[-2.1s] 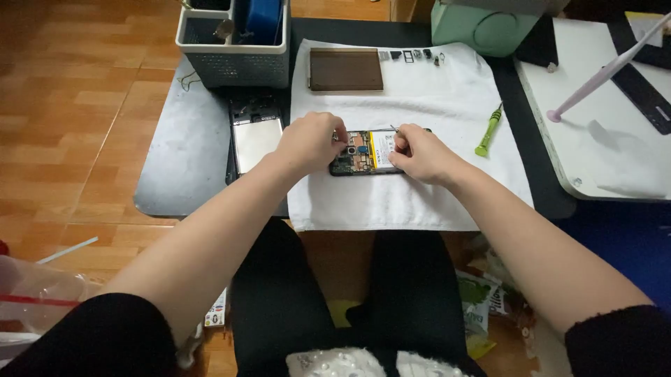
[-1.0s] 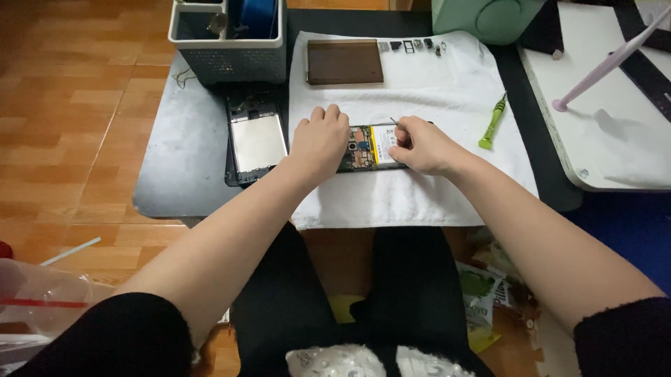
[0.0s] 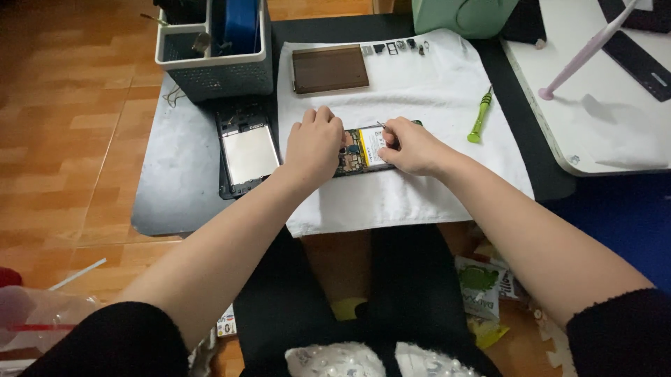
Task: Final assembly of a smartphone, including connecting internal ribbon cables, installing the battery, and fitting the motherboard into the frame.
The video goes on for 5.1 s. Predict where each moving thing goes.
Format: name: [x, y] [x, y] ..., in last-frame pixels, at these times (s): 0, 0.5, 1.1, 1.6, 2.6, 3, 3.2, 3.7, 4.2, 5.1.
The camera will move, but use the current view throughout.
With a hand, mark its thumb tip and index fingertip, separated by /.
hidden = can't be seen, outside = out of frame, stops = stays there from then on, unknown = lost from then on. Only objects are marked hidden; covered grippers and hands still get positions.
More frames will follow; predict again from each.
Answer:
small black camera module: [352, 144] [365, 137] [396, 125] [407, 108] [415, 67] [408, 67] [407, 68] hidden hidden hidden
thin metal pry tool: [382, 125] [384, 99] [407, 78] [435, 76] [434, 35] [409, 55] stops
left hand: [341, 142]/[336, 143] [363, 128]/[359, 125] [399, 117]/[394, 102] [406, 107]/[395, 89] [404, 91]/[402, 79] [403, 95]/[401, 84] [399, 92]/[400, 83] [395, 94]/[401, 86] [392, 98]/[400, 84] [392, 100]/[400, 83]
right hand: [383, 151]/[390, 145] [375, 134]/[388, 123] [406, 120]/[414, 106] [415, 110]/[432, 97] [431, 54]/[437, 54] [416, 81]/[411, 79] [415, 79]/[414, 74] [412, 72]/[410, 66] [413, 71]/[411, 64] [417, 74]/[411, 63]

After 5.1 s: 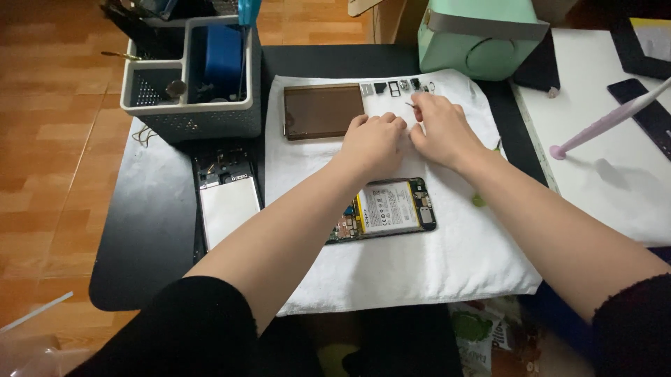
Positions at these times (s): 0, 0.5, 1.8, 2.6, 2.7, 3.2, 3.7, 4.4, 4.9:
small black camera module: hidden [407, 115] [417, 123] [411, 120] [410, 121] [409, 115] [415, 104] stops
thin metal pry tool: [411, 105] hidden [415, 117] [410, 116] [410, 117] [409, 119] [414, 108] [431, 103] [429, 105]
left hand: [391, 152]/[400, 132] [392, 151]/[401, 132] [405, 151]/[408, 126] [401, 151]/[401, 126] [411, 160]/[400, 126] [407, 162]/[400, 130] [401, 160]/[401, 131] stops
right hand: [420, 126]/[414, 113] [420, 127]/[411, 118] [431, 139]/[427, 132] [424, 138]/[419, 133] [422, 137]/[417, 133] [421, 141]/[416, 130] [424, 125]/[415, 111] [434, 128]/[435, 107] [433, 129]/[433, 110]

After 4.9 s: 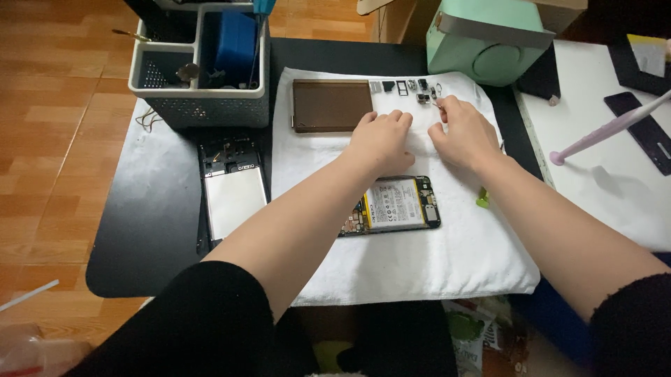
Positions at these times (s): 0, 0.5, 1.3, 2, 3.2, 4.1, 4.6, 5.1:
thin metal pry tool: [437, 105] [437, 103] [434, 107] [419, 110] [421, 108] [430, 162] [365, 201] [368, 195]
left hand: [405, 158]/[409, 127] [404, 158]/[408, 127] [407, 157]/[408, 128] [406, 157]/[407, 128] [404, 156]/[409, 127] [373, 137]/[387, 123] [316, 217]/[324, 196] [322, 237]/[324, 227]
right hand: [440, 129]/[440, 110] [440, 128]/[441, 120] [439, 123]/[439, 113] [416, 121]/[425, 122] [414, 120]/[427, 120] [437, 164]/[436, 179] [365, 210]/[367, 207] [369, 212]/[366, 203]

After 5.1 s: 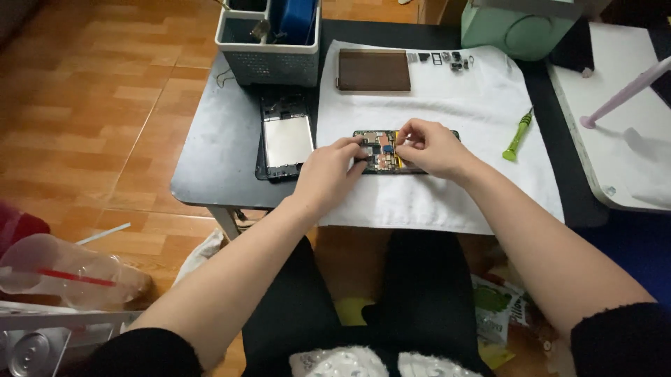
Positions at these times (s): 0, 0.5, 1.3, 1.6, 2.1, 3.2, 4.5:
left hand: [360, 166]/[362, 159] [379, 163]/[380, 157] [386, 171]/[386, 168] [388, 169]/[388, 167] [389, 166]/[390, 161] [375, 156]/[376, 146] [387, 138]/[378, 122]

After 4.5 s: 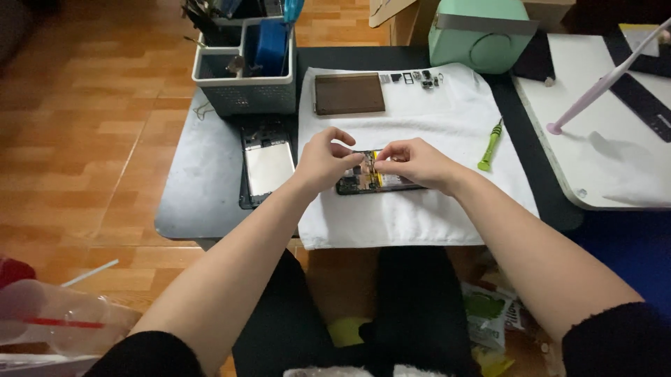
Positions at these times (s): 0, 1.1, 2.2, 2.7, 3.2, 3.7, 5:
blue sensor with ribbon cable: [363, 159] [416, 103] [404, 88] stops
thin metal pry tool: [380, 158] [452, 91] hidden hidden hidden hidden [418, 90]
left hand: [363, 161]/[354, 146] [370, 151]/[368, 151] stops
right hand: [375, 168]/[376, 165] [426, 106]/[440, 106] [411, 105]/[410, 97] [407, 102]/[409, 95] [409, 100]/[410, 92] [409, 101]/[407, 93] [414, 96]/[410, 87]

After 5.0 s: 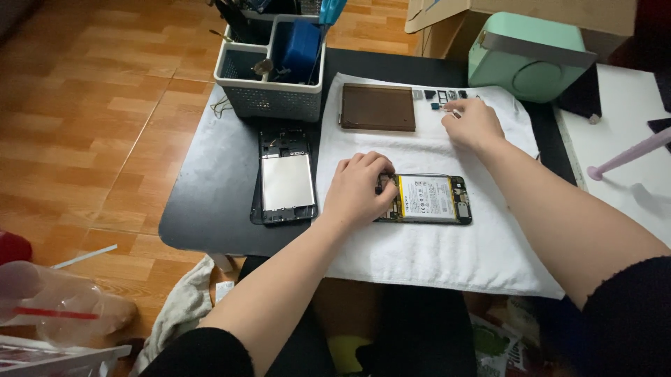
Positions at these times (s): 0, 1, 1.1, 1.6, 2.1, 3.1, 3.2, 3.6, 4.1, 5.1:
thin metal pry tool: [455, 113] [424, 186] [409, 189] [410, 187] [406, 176] [409, 176] [411, 176] [417, 176] [427, 178] [429, 179]
left hand: [391, 183]/[392, 177] [364, 167]/[381, 167] [371, 170]/[384, 174] [384, 183]/[391, 184] [388, 187]/[395, 180] [394, 181]/[392, 177] [400, 180]/[393, 174] [398, 184]/[390, 175] [402, 182]/[394, 178] [417, 224]/[393, 178]
right hand: [450, 120]/[447, 108] [416, 191]/[417, 184] [413, 189]/[413, 184] [421, 190]/[419, 183] [406, 206]/[411, 186] [409, 219]/[412, 180] [408, 223]/[413, 181] [407, 223]/[434, 187] [407, 219]/[449, 192] [409, 220]/[450, 184]

